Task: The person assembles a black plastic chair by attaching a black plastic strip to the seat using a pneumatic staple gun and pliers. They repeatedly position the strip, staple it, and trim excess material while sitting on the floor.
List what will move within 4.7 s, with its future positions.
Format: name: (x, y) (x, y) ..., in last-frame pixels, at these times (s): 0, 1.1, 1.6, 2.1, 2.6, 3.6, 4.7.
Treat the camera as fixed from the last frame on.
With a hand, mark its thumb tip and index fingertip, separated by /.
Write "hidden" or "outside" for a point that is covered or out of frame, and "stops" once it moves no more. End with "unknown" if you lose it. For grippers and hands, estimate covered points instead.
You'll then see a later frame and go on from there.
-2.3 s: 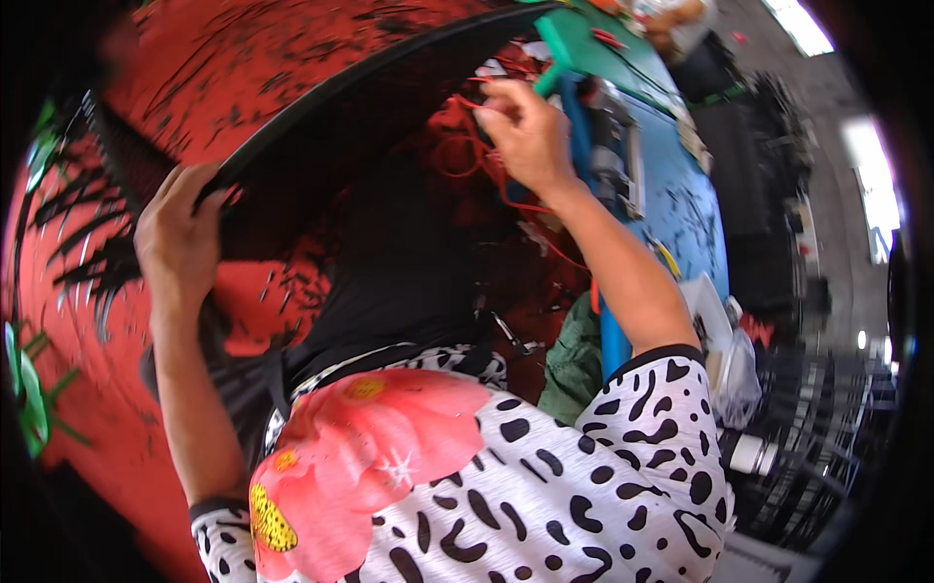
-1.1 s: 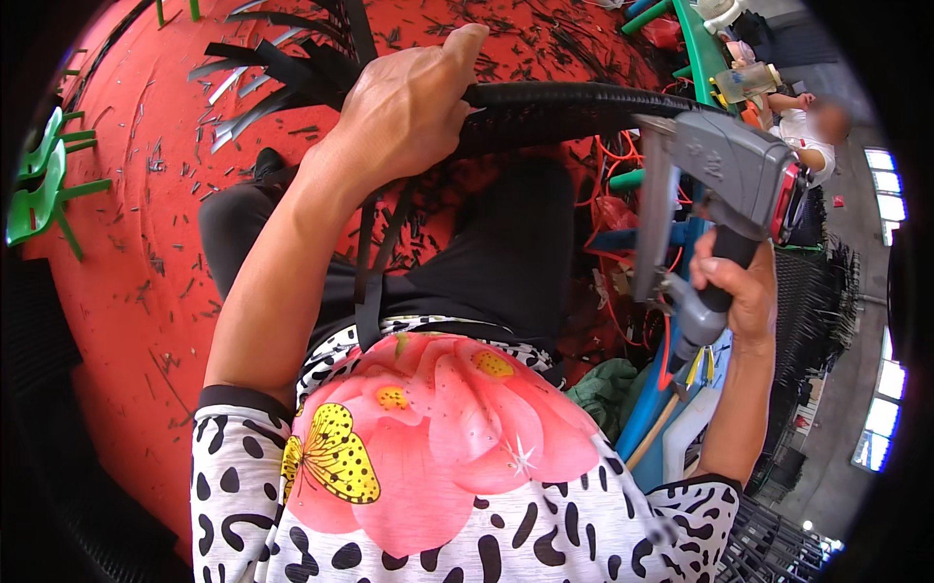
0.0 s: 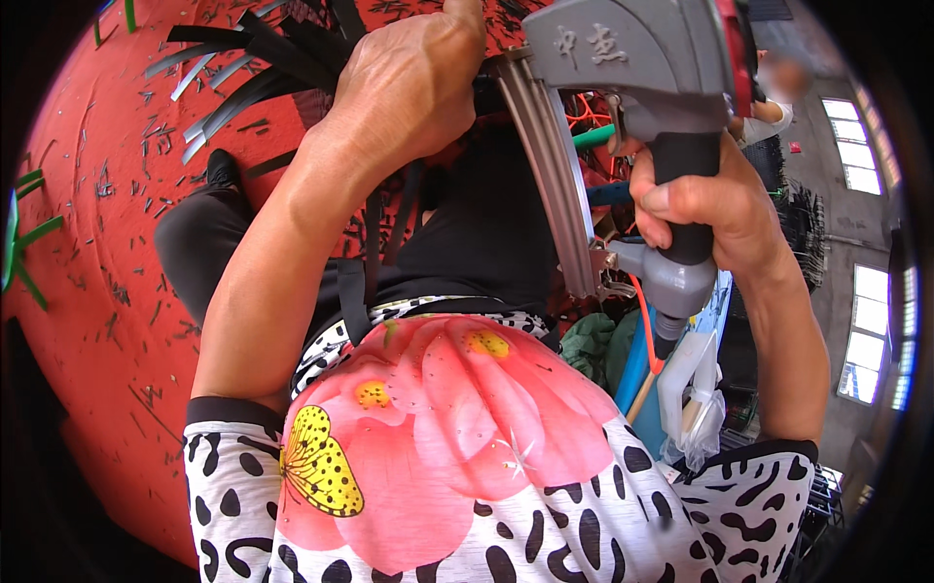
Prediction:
grey pneumatic staple gun: (649, 109) (754, 209) (706, 201) stops
yellow-handled cutting pliers: (686, 310) (686, 310) (683, 315) (591, 41) (538, 32) (712, 298) (712, 298)
black woven plastic chair seat: (493, 102) (521, 68) (509, 80) (496, 58) (482, 69) (588, 68) (484, 90)
orange air hose: (647, 321) (622, 247) (622, 263) stops
black plastic strip: hidden hidden hidden hidden hidden (376, 151) (537, 26)
left hand: (445, 70)/(444, 10) (338, 30)/outside (365, 33)/outside (398, 31)/outside (411, 52)/(472, 3) outside (437, 80)/(432, 62)
right hand: (663, 194)/(642, 194) (672, 191)/(691, 193) (684, 307)/(695, 299) (547, 84)/(570, 37) (505, 74)/(524, 31) (443, 83)/(453, 45) (507, 48)/(506, 88)

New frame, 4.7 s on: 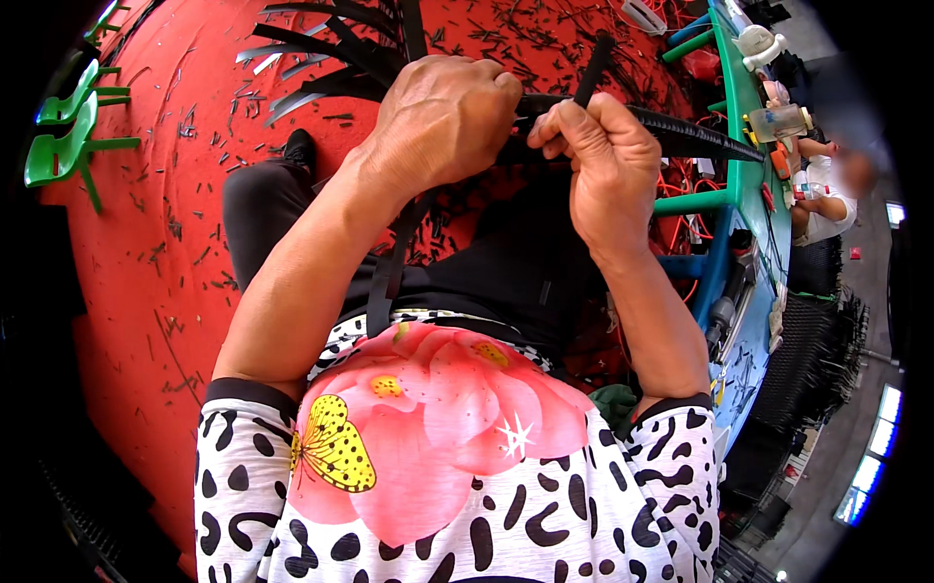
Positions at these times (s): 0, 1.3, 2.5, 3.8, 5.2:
black woven plastic chair seat: (543, 131) (563, 122) (569, 110) (545, 115) (600, 110)
black plastic strip: (591, 76) (485, 64) (498, 68) hidden (451, 25)
left hand: (501, 114)/(499, 96) (482, 111)/(517, 82) (470, 101)/(516, 73) (473, 106)/(512, 55) (457, 47)/(456, 42)
right hand: (561, 93)/(556, 130) (486, 66)/(485, 67) (500, 82)/(479, 82) (544, 154)/(554, 151) (710, 276)/(719, 291)

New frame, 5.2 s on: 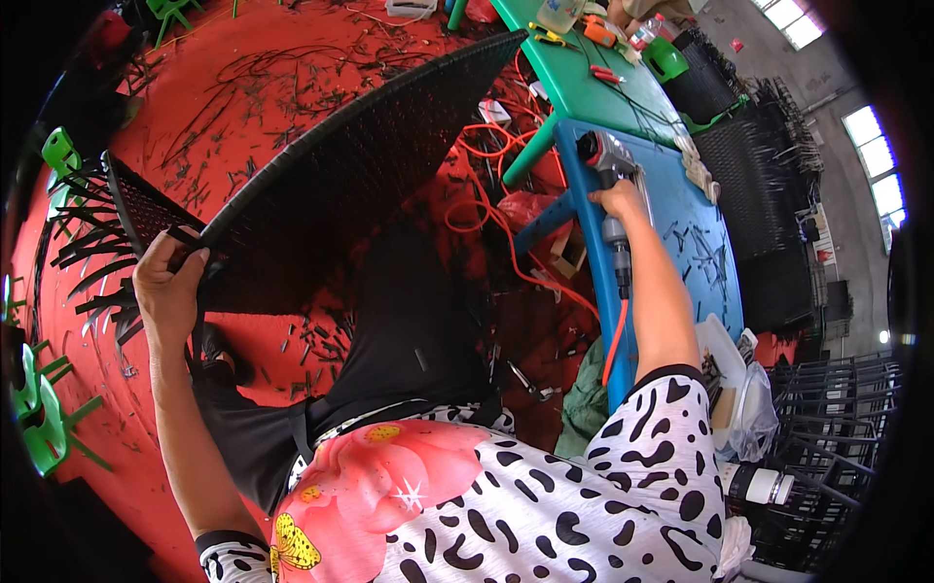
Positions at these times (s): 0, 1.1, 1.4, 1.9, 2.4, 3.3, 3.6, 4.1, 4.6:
grey pneumatic staple gun: (611, 172) (284, 243) (286, 248) (292, 248) (276, 263) (587, 79) (614, 159) (622, 166) (622, 166)
black woven plastic chair seat: (336, 182) (294, 168) (290, 173) (286, 177) (281, 183) (340, 168) stops
orange air hose: (562, 291) hidden hidden hidden hidden (563, 198) (564, 232) (580, 224) (580, 224)
black plastic strip: (184, 239) (189, 173) (186, 173) (185, 172) (178, 177) (181, 211) (163, 223) (145, 222) (162, 211)
left hand: (201, 249)/(196, 248) (200, 192)/(187, 198) (194, 193)/(182, 204) (193, 193)/(180, 206) (185, 191)/(175, 207) (193, 223)/(184, 209) (177, 233)/(171, 217) (163, 229)/(161, 211) (176, 223)/(173, 206)
right hand: (591, 196)/(613, 199) (308, 305)/(294, 286) (305, 307)/(295, 293) (309, 311)/(296, 291) (286, 319)/(271, 287) (602, 121)/(614, 107) (607, 175)/(627, 166) (676, 261)/(696, 265) (639, 305)/(654, 296)

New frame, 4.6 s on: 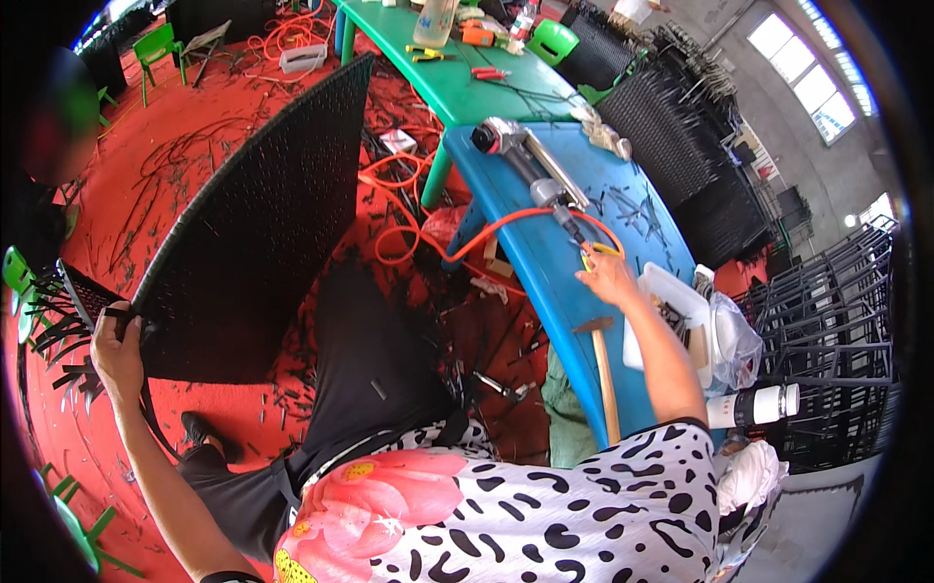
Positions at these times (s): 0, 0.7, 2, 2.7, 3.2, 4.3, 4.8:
yellow-handled cutting pliers: (595, 254) (577, 265) (146, 302) (463, 163) hidden (416, 393) hidden
black woven plastic chair seat: (255, 233) (254, 235) (191, 323) (182, 310) (182, 310) (197, 338) (207, 350)
black plastic strip: hidden hidden hidden hidden hidden (177, 295) (162, 317)
left hand: (130, 321)/(124, 306) (133, 323)/(125, 309) (136, 319)/(134, 305) (101, 302)/(110, 289) (93, 290)/(104, 269) (173, 341)/(165, 333) (191, 347)/(178, 349)
right hand: (576, 284)/(590, 270) (570, 286)/(577, 276) (213, 266)/(171, 235) (462, 189)/(471, 153) (357, 227)/(348, 198) (170, 321)/(171, 326) (164, 343)/(183, 348)

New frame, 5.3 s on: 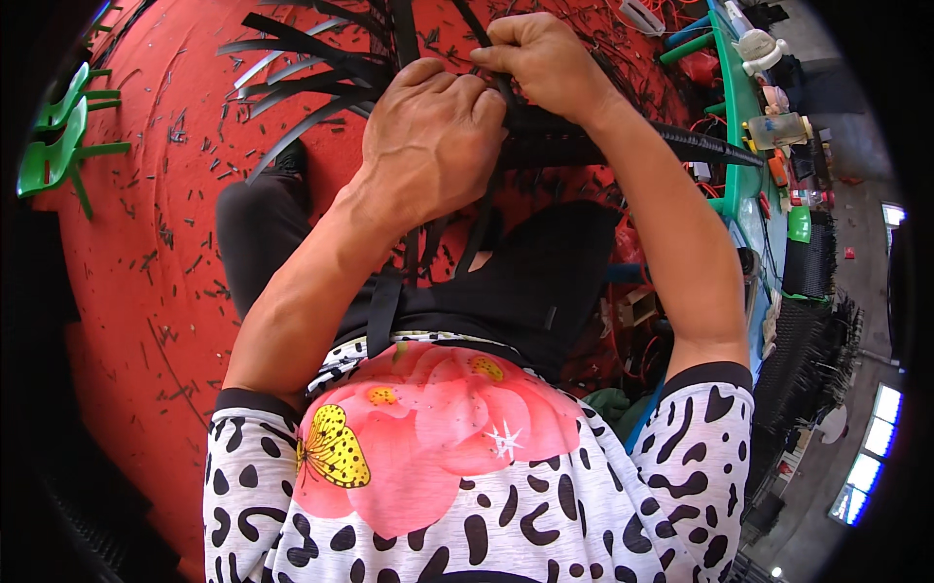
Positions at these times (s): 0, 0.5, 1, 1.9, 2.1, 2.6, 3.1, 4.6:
black woven plastic chair seat: (543, 141) (551, 125) (549, 125) (527, 129) (520, 130) (526, 129) (518, 128) (615, 133)
orange air hose: (713, 322) (713, 322) (713, 322) (713, 322) (713, 322) (713, 322) (713, 322) (665, 295)
black plastic strip: (482, 36) (490, 65) (493, 62) (501, 75) (502, 95) (488, 108) (495, 92) hidden
left hand: (490, 129)/(495, 104) (478, 109)/(510, 81) (462, 103)/(503, 77) (463, 102)/(506, 77) (465, 98)/(503, 76) (458, 98)/(494, 72) (467, 101)/(494, 69) (424, 82)/(435, 57)
right hand: (474, 55)/(505, 70) (480, 51)/(461, 22) (496, 53)/(479, 55) (518, 70)/(504, 57) (511, 136)/(512, 106) (498, 123)/(494, 98) (528, 102)/(528, 93) (731, 297)/(756, 303)

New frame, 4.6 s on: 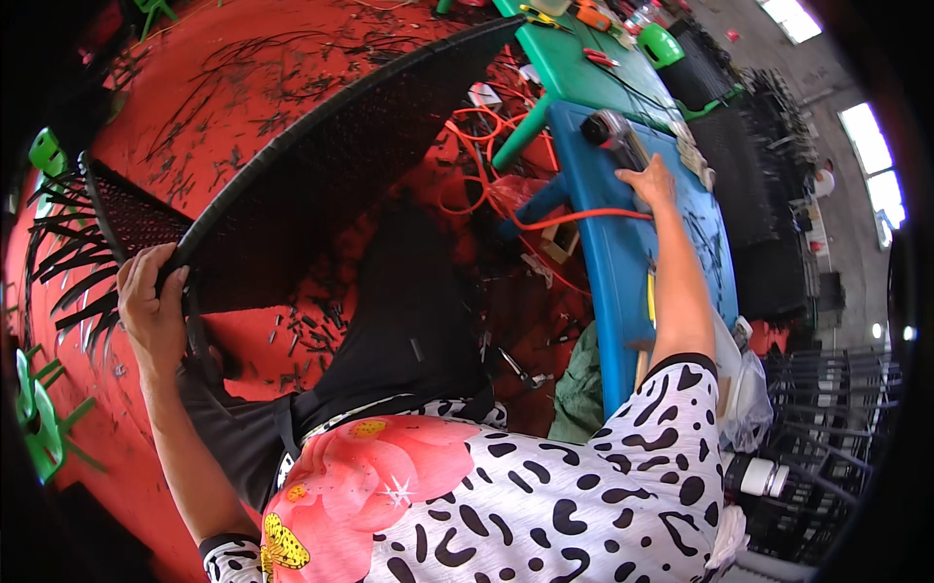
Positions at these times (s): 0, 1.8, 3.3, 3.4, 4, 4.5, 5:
grey pneumatic staple gun: (619, 143) (173, 313) (600, 144) (602, 153) (604, 149) (604, 149) hidden
yellow-handled cutting pliers: (651, 291) (651, 291) hidden hidden (702, 250) (232, 173) (200, 203)
black woven plastic chair seat: (321, 168) (234, 258) (316, 163) (310, 169) (314, 158) (238, 218) (210, 243)
orange air hose: (569, 217) (265, 478) (557, 284) (556, 268) (557, 277) stops
left hand: (177, 267)/(170, 245) (211, 253)/(212, 251) (144, 227)/(151, 219) (135, 223)/(141, 213) (141, 212)/(134, 188) (172, 237)/(142, 192) (177, 248)/(148, 207)
right hand: (624, 173)/(656, 157) (253, 348)/(286, 323) (592, 173)/(616, 155) (595, 175)/(620, 159) (680, 256)/(702, 248) (312, 181)/(293, 113) (262, 191)/(228, 148)

